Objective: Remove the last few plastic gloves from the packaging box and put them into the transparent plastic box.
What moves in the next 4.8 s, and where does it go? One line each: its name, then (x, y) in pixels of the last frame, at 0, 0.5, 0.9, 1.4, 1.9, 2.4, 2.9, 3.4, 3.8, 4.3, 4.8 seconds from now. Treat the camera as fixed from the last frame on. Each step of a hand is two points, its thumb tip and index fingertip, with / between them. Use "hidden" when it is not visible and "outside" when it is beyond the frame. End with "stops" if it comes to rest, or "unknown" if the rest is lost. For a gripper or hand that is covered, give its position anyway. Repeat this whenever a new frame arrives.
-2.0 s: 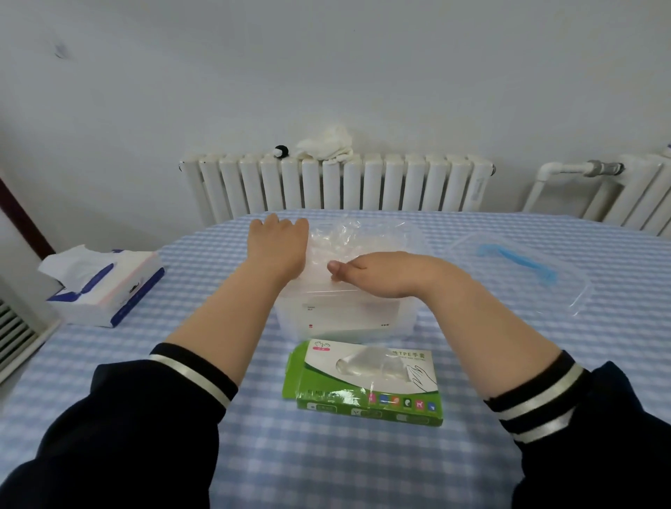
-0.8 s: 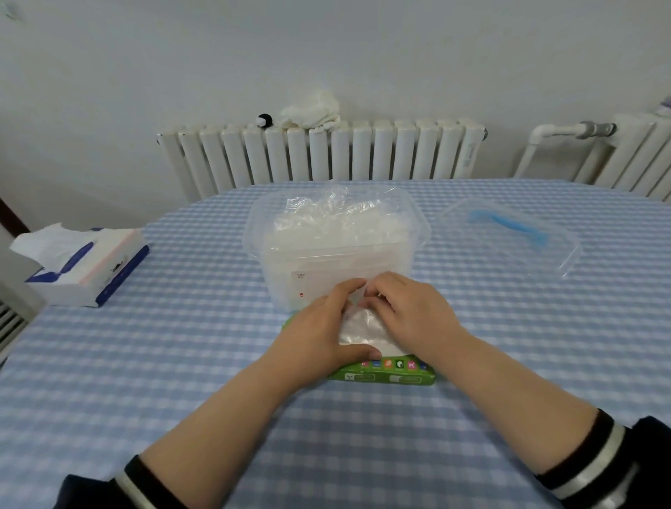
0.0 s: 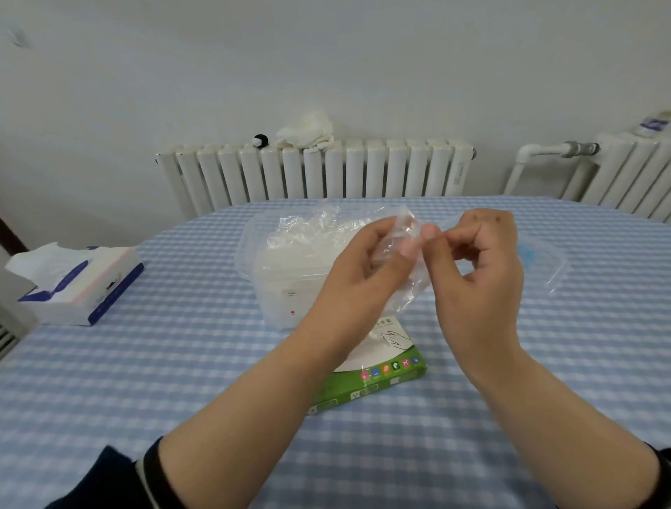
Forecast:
green and white glove packaging box: (362, 365) (362, 365) (362, 365) (362, 365) (362, 365) (344, 371) (352, 370) stops
clear plastic glove: (404, 257) (345, 189) (313, 215) (323, 232) (312, 230) hidden hidden hidden hidden hidden hidden
clear plastic glove: hidden (352, 341) (352, 341) (352, 341) (352, 341) (352, 341) (349, 336) (384, 279) (390, 253) (330, 224) (322, 232)
left hand: (419, 232)/(420, 221) (303, 182)/(327, 190) (278, 190)/(298, 200) (275, 215)/(285, 183) (298, 237)/(302, 260) (372, 360)/(349, 292) (366, 380)/(347, 299) (363, 338)/(352, 307) (364, 218)/(382, 235) (307, 171)/(310, 185) (270, 222)/(281, 202)
right hand: (430, 225)/(440, 244) (340, 246)/(344, 212) (330, 229)/(328, 206) (301, 247)/(317, 258) (324, 234)/(324, 219) (347, 339)/(333, 313) (355, 307)/(356, 314) (421, 236)/(420, 254) (430, 239)/(436, 240) (337, 260)/(337, 225) (306, 244)/(327, 262)

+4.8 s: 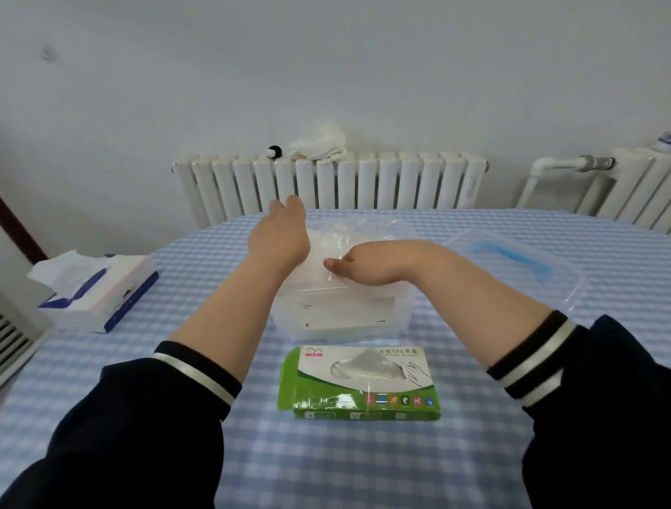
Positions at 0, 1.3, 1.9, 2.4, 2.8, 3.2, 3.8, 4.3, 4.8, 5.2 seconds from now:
green and white glove packaging box: (362, 382) (367, 390) (362, 385) (362, 385) (362, 385) (362, 385) (362, 385) (364, 391) (377, 392) (377, 392)
clear plastic glove: (369, 364) (364, 363) (399, 290) (418, 236) (346, 249) (351, 250) hidden hidden hidden hidden
clear plastic glove: hidden hidden hidden (364, 365) (364, 365) (364, 365) (371, 356) (376, 348) (401, 314) (441, 295)
left hand: (286, 235)/(296, 215) (383, 396)/(361, 311) (343, 280)/(374, 295) (413, 216)/(428, 221) (310, 236)/(311, 234) (294, 222)/(310, 208) (375, 339)/(371, 313) (385, 395)/(361, 313) (348, 272)/(380, 302) (434, 285)/(440, 314)
right hand: (322, 259)/(341, 275) (363, 336)/(369, 337) (429, 261)/(431, 274) (448, 265)/(464, 246) (370, 315)/(366, 291) (366, 325)/(362, 320) (362, 352)/(360, 329) (387, 306)/(386, 313) (450, 263)/(451, 268) (471, 254)/(475, 263)

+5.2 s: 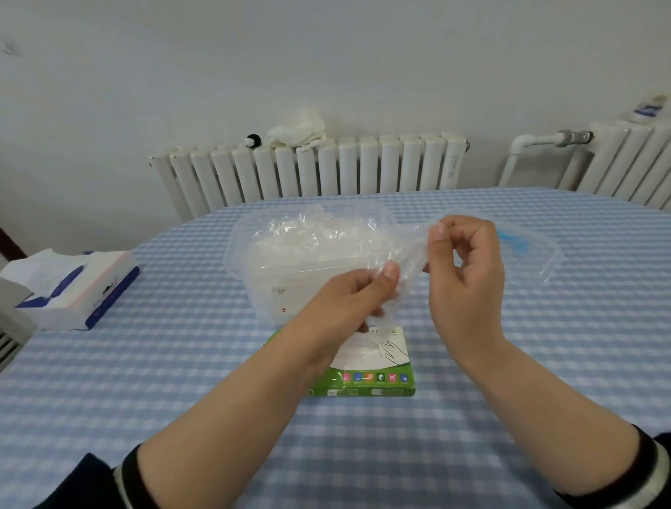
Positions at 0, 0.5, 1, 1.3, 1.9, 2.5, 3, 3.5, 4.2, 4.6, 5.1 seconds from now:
green and white glove packaging box: (352, 363) (352, 363) (352, 363) (352, 363) (338, 367) stops
clear plastic glove: (404, 268) (368, 194) (330, 235) (330, 235) hidden hidden hidden hidden hidden hidden hidden
clear plastic glove: hidden (345, 344) (345, 344) (345, 344) (343, 342) (377, 284) (411, 222) (326, 241) (344, 244) hidden hidden
left hand: (396, 259)/(408, 288) (318, 162)/(324, 170) (264, 212)/(278, 184) (312, 234)/(303, 255) (363, 372)/(344, 294) (354, 322)/(342, 306) (364, 172)/(373, 179) (273, 215)/(271, 200) (343, 235)/(325, 240) (345, 251)/(315, 231) (334, 231)/(341, 238)
right hand: (435, 227)/(438, 235) (447, 231)/(458, 218) (363, 293)/(361, 282) (349, 314)/(342, 309) (343, 322)/(348, 323) (418, 234)/(418, 252) (445, 231)/(456, 240) (340, 340)/(334, 311) (342, 337)/(353, 335) (342, 331)/(354, 332) (347, 313)/(357, 313)

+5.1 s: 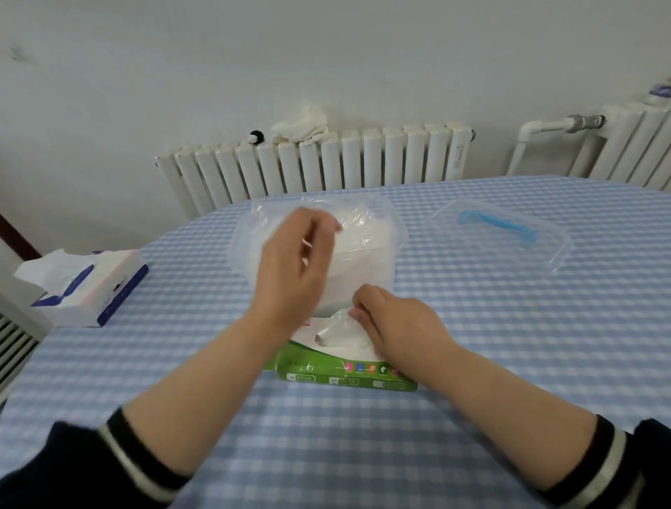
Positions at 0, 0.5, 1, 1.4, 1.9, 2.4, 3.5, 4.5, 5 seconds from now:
clear plastic glove: (343, 329) (400, 263) (421, 222) (335, 223) (336, 230) hidden hidden hidden hidden
clear plastic glove: hidden hidden (343, 340) (343, 340) (343, 340) (333, 334) (384, 257) (327, 230) (327, 230)
left hand: (332, 225)/(340, 233) (381, 347)/(363, 300) (389, 205)/(390, 212) (293, 196)/(286, 180) (288, 201)/(300, 203) (316, 254)/(324, 257) (383, 221)/(386, 221) (277, 209)/(286, 183) (327, 240)/(337, 246)
right hand: (349, 307)/(360, 307) (444, 225)/(443, 237) (471, 218)/(481, 224) (400, 249)/(407, 239) (344, 318)/(341, 310) (337, 337)/(331, 317) (424, 232)/(436, 244) (340, 332)/(340, 309) (338, 335)/(338, 318)

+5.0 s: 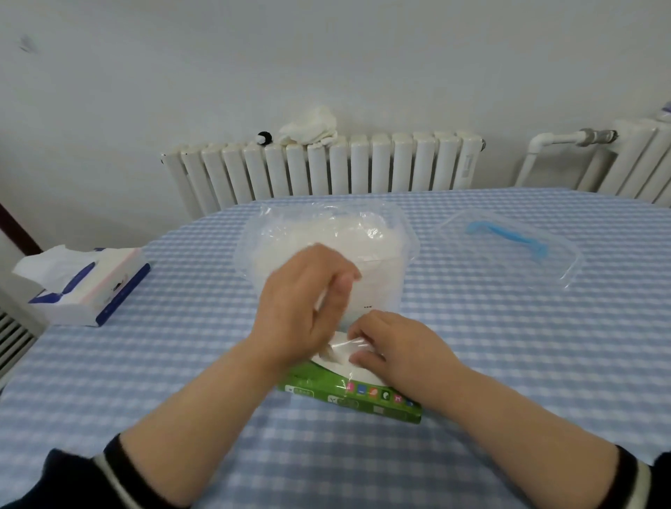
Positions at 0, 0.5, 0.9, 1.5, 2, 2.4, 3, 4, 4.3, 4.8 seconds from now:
clear plastic glove: (344, 349) (354, 348) (414, 285) (429, 196) (335, 241) (340, 241) (349, 233) hidden hidden hidden
left hand: (342, 251)/(350, 256) (372, 381)/(356, 302) (364, 341)/(361, 316) (390, 148)/(406, 166) (288, 208)/(286, 217) (265, 216)/(267, 184) (336, 269)/(338, 270) (321, 266)/(357, 240) (353, 214)/(361, 220) (370, 388)/(356, 302)
right hand: (346, 347)/(346, 329) (360, 318)/(371, 332) (444, 239)/(443, 265) (463, 241)/(489, 234) (351, 337)/(348, 313) (345, 357)/(344, 332) (344, 359)/(342, 336) (345, 356)/(342, 331) (344, 350)/(342, 331) (356, 329)/(368, 342)

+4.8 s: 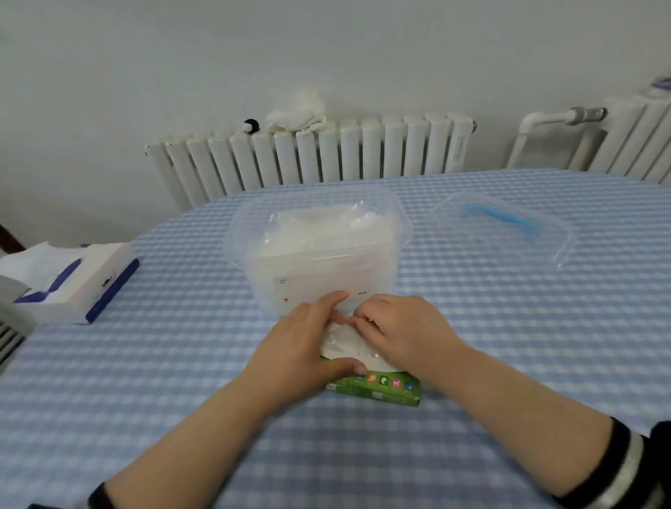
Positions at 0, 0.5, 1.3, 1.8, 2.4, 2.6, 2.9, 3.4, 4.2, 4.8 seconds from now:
green and white glove packaging box: (354, 365) (348, 367) (336, 355) (336, 355) (336, 355) (336, 355) (346, 361) (350, 366) (349, 360) (349, 360)
clear plastic glove: (344, 338) (343, 336) (384, 270) (364, 156) (330, 229) (330, 229) hidden hidden hidden hidden
clear plastic glove: hidden hidden hidden (335, 332) (335, 332) (335, 332) (331, 334) (359, 297) (424, 244) (388, 204)
left hand: (367, 372)/(350, 288) (364, 372)/(344, 290) (366, 252)/(371, 248) (312, 151)/(319, 153) (263, 209)/(270, 187) (269, 177)/(275, 166) (370, 345)/(352, 280) (368, 364)/(351, 298) (405, 243)/(406, 244) (349, 136)/(360, 148)
right hand: (352, 314)/(364, 328) (343, 312)/(353, 321) (407, 225)/(414, 239) (401, 258)/(417, 232) (333, 347)/(332, 321) (337, 340)/(335, 318) (343, 323)/(353, 328) (400, 241)/(399, 259) (454, 206)/(472, 236) (449, 206)/(486, 200)

